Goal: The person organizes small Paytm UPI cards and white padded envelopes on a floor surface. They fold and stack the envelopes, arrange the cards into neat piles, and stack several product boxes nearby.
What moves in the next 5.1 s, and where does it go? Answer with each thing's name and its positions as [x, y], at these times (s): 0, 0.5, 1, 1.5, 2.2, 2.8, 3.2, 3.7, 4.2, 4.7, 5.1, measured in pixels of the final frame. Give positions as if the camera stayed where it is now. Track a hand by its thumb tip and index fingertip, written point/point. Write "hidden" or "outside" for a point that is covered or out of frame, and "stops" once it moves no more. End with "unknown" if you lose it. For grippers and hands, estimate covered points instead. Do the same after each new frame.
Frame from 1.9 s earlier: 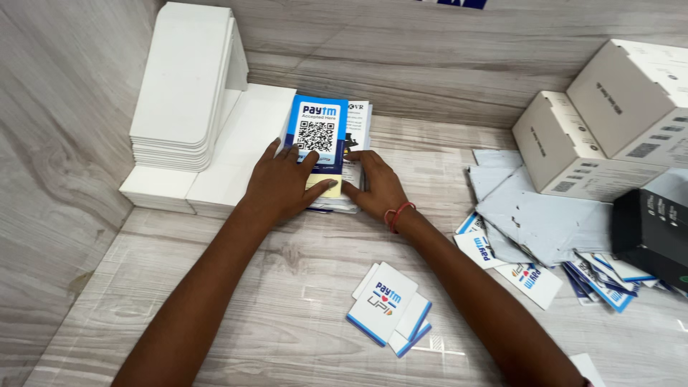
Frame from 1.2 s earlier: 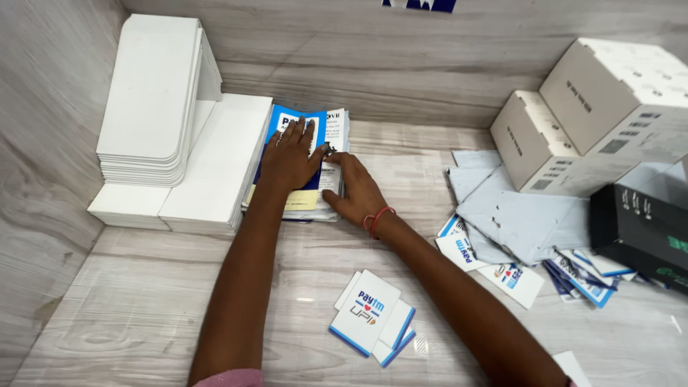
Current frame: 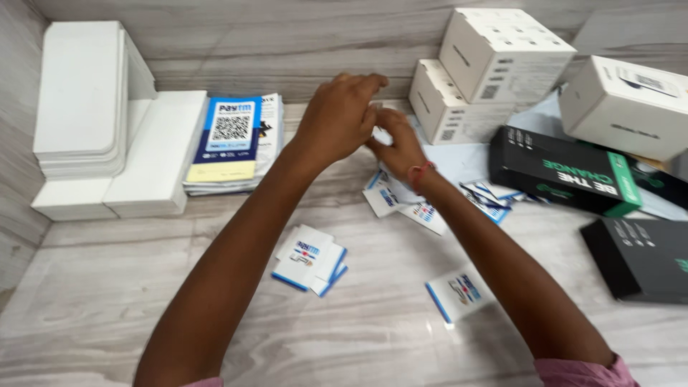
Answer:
pale grey envelope with black strip: [451, 168] [435, 165] [431, 158] [399, 147] [345, 214] [340, 219] [332, 210] [327, 221] [344, 220] [181, 297] outside
pale grey envelope with crumpled edge: hidden hidden hidden hidden [424, 231] [409, 239] [389, 245] stops
white product box with printed icons: [451, 108] [451, 108] [451, 108] [462, 88] [472, 97] [466, 102] stops
white product box with barcodes: [503, 56] [503, 56] [503, 56] [513, 46] [559, 74] [559, 111] stops
left hand: [376, 106]/[382, 82] [449, 203]/[421, 140] [426, 192]/[415, 163] [436, 171]/[435, 153] [330, 281]/[339, 233] [355, 258]/[332, 183] [338, 238]/[316, 158] [345, 264]/[327, 166] [257, 243]/[257, 201] [87, 383]/[74, 341] outside
right hand: [366, 139]/[366, 122] [470, 150]/[462, 143] [457, 145]/[443, 131] [428, 130]/[433, 121] [444, 137]/[446, 121] [439, 266]/[411, 180] [435, 227]/[434, 154] [422, 207]/[424, 163] [428, 192]/[424, 172] [310, 211]/[294, 184] [155, 250]/[141, 226]

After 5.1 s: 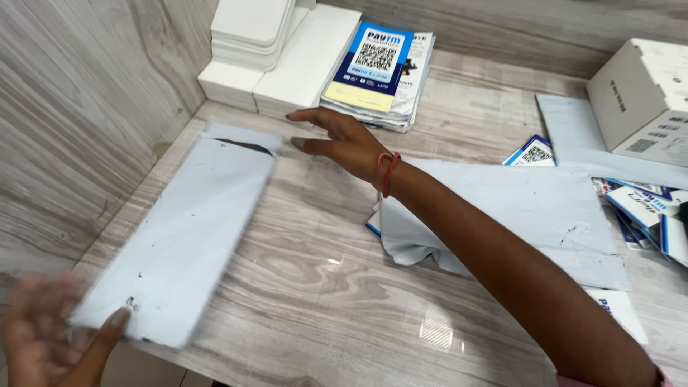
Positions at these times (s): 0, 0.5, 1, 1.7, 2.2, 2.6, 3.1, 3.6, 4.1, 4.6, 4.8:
pale grey envelope with black strip: [181, 233] [173, 204] [196, 183] [204, 180] stops
pale grey envelope with crumpled edge: [505, 220] [505, 220] [489, 216] [500, 217] [537, 187] [510, 142] [493, 145] [487, 152] [457, 167] [168, 189] [148, 191]
left hand: [116, 314]/[46, 285] [178, 287]/[196, 249] [222, 230]/[212, 200] [475, 224]/[487, 202] [514, 182]/[521, 162] [533, 123]/[521, 104] [393, 122]/[412, 114] [400, 128]/[396, 104] [337, 197]/[362, 167] [163, 333]/[165, 288] [149, 312]/[173, 268]
right hand: [300, 146]/[291, 121] [425, 212]/[405, 177] [536, 267]/[500, 161] [575, 214]/[572, 159] [645, 160]/[596, 148] [625, 162]/[607, 124] [633, 154]/[602, 136] [615, 154]/[599, 132] [563, 145]/[555, 130] [270, 114]/[259, 106] [260, 135]/[225, 127]

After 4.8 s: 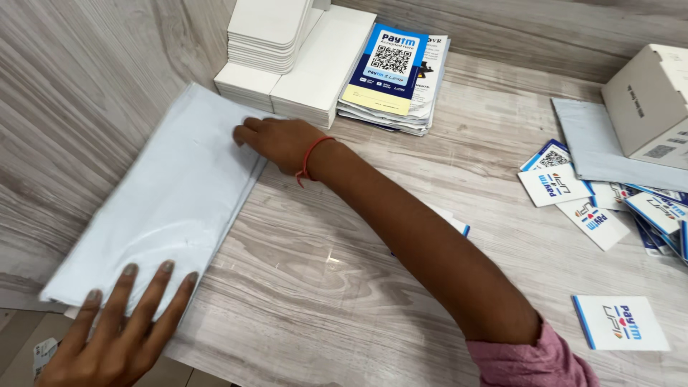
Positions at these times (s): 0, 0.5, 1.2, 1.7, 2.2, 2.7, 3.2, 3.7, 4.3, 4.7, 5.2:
pale grey envelope with crumpled edge: [163, 199] [190, 196] [201, 184] [207, 203] stops
wrinkled pale grey envelope: [602, 151] [602, 151] [602, 151] [628, 161] [643, 152] [656, 125] outside [683, 129] [660, 286] [458, 279] [497, 274]
white product box with printed icons: [652, 105] [652, 105] [652, 105] [652, 105] [652, 105] outside [670, 116] stops
left hand: [160, 325]/[186, 279] [144, 293]/[188, 254] [173, 295]/[185, 269] [444, 185]/[450, 172] [485, 208]/[506, 191] [485, 207]/[503, 184] [493, 147]/[479, 115] [527, 128]/[531, 77] [561, 126]/[573, 129] [590, 176]/[589, 171] [393, 193]/[410, 188]
right hand: [277, 144]/[242, 135] [306, 180]/[281, 148] [359, 183]/[342, 147] [613, 200]/[612, 173] [621, 200]/[574, 165] [644, 145]/[638, 133] outside outside [604, 152]/[555, 136] [631, 181]/[648, 82] [620, 181]/[609, 163]

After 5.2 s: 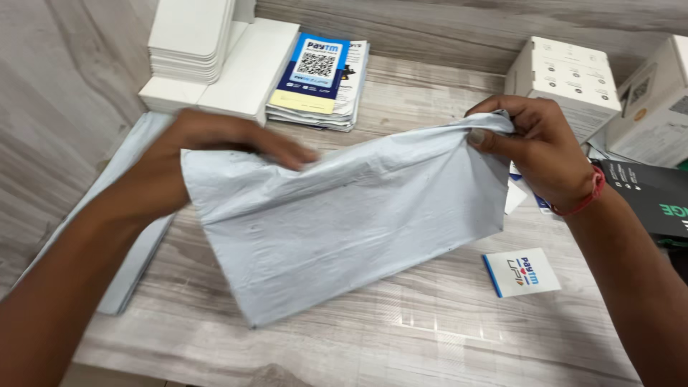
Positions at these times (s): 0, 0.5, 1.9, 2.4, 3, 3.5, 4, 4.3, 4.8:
wrinkled pale grey envelope: [349, 215] [231, 272] [91, 229] [97, 206] [141, 206] [134, 213] stops
white product box with printed icons: [562, 84] [562, 84] [562, 84] [562, 84] [562, 84] [562, 84] [555, 84] [521, 93] [517, 93]
white product box with barcodes: [650, 102] [650, 102] [650, 102] [650, 102] [650, 102] [650, 102] [650, 102] [650, 102] outside
black Be The Change box: [650, 199] [650, 199] [650, 199] [650, 199] [650, 199] outside [675, 201] [622, 274] [622, 274]
left hand: [271, 166]/[292, 163] [139, 339]/[138, 310] [102, 359]/[91, 308] [106, 312]/[92, 271] [109, 310]/[109, 294] [348, 222]/[346, 193] [602, 136]/[614, 123] [606, 125]/[595, 126] [607, 146]/[594, 144]
right hand: [469, 140]/[462, 127] [299, 162]/[289, 135] [193, 208]/[166, 171] [190, 186]/[164, 152] [299, 192]/[286, 146] [549, 179]/[581, 130] [597, 187]/[603, 176] [633, 164]/[638, 157] [656, 135]/outside

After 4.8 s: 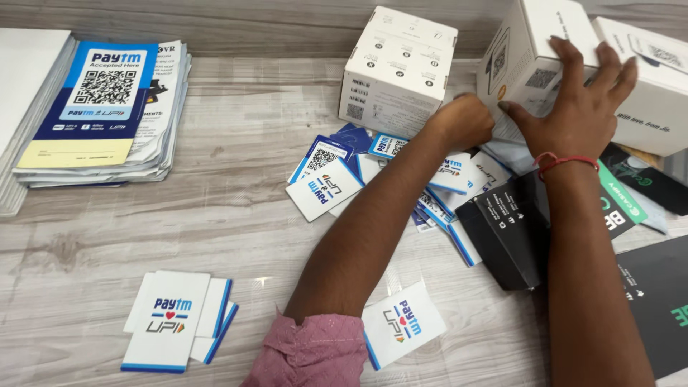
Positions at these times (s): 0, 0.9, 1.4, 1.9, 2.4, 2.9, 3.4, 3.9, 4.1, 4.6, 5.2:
pale grey plastic envelope: [505, 151] [247, 313] [156, 348] [144, 344] outside outside outside outside outside outside outside
white product box with barcodes: [532, 65] [448, 116] [283, 261] stops
left hand: [474, 125]/[462, 124] [6, 341]/[75, 290] [26, 370]/outside outside outside outside outside outside outside outside outside
right hand: [509, 116]/[559, 49] [448, 133]/[480, 61] [280, 323]/[243, 257] [265, 262]/[276, 139] [328, 278]/[292, 293] [291, 325]/[237, 292] outside outside outside outside [25, 335]/[10, 290]

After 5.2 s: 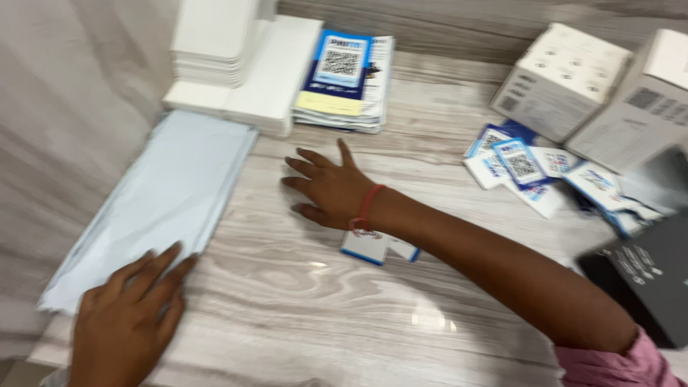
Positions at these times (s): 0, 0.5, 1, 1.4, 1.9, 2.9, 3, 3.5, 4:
pale grey plastic envelope: [156, 204] [205, 211] stops
pale grey plastic envelope: hidden hidden outside outside outside [439, 224] [440, 227] [433, 245] [360, 257]
white product box with barcodes: [640, 102] [640, 102] [640, 102] [640, 102] [681, 69] [641, 104] stops
left hand: [178, 296]/[185, 260] [381, 238]/[374, 219] [668, 183]/[669, 178] [660, 182]/[660, 176] [655, 127]/[686, 116] [351, 194]/[358, 184] [338, 198]/[344, 198] [328, 239]/[329, 231] [229, 282]/[225, 246]
right hand: [299, 211]/[288, 182] [636, 174]/[647, 159] outside outside outside [597, 202]/[580, 171] [600, 206]/[584, 195] [586, 226]/[573, 214] [521, 227]/[507, 200]

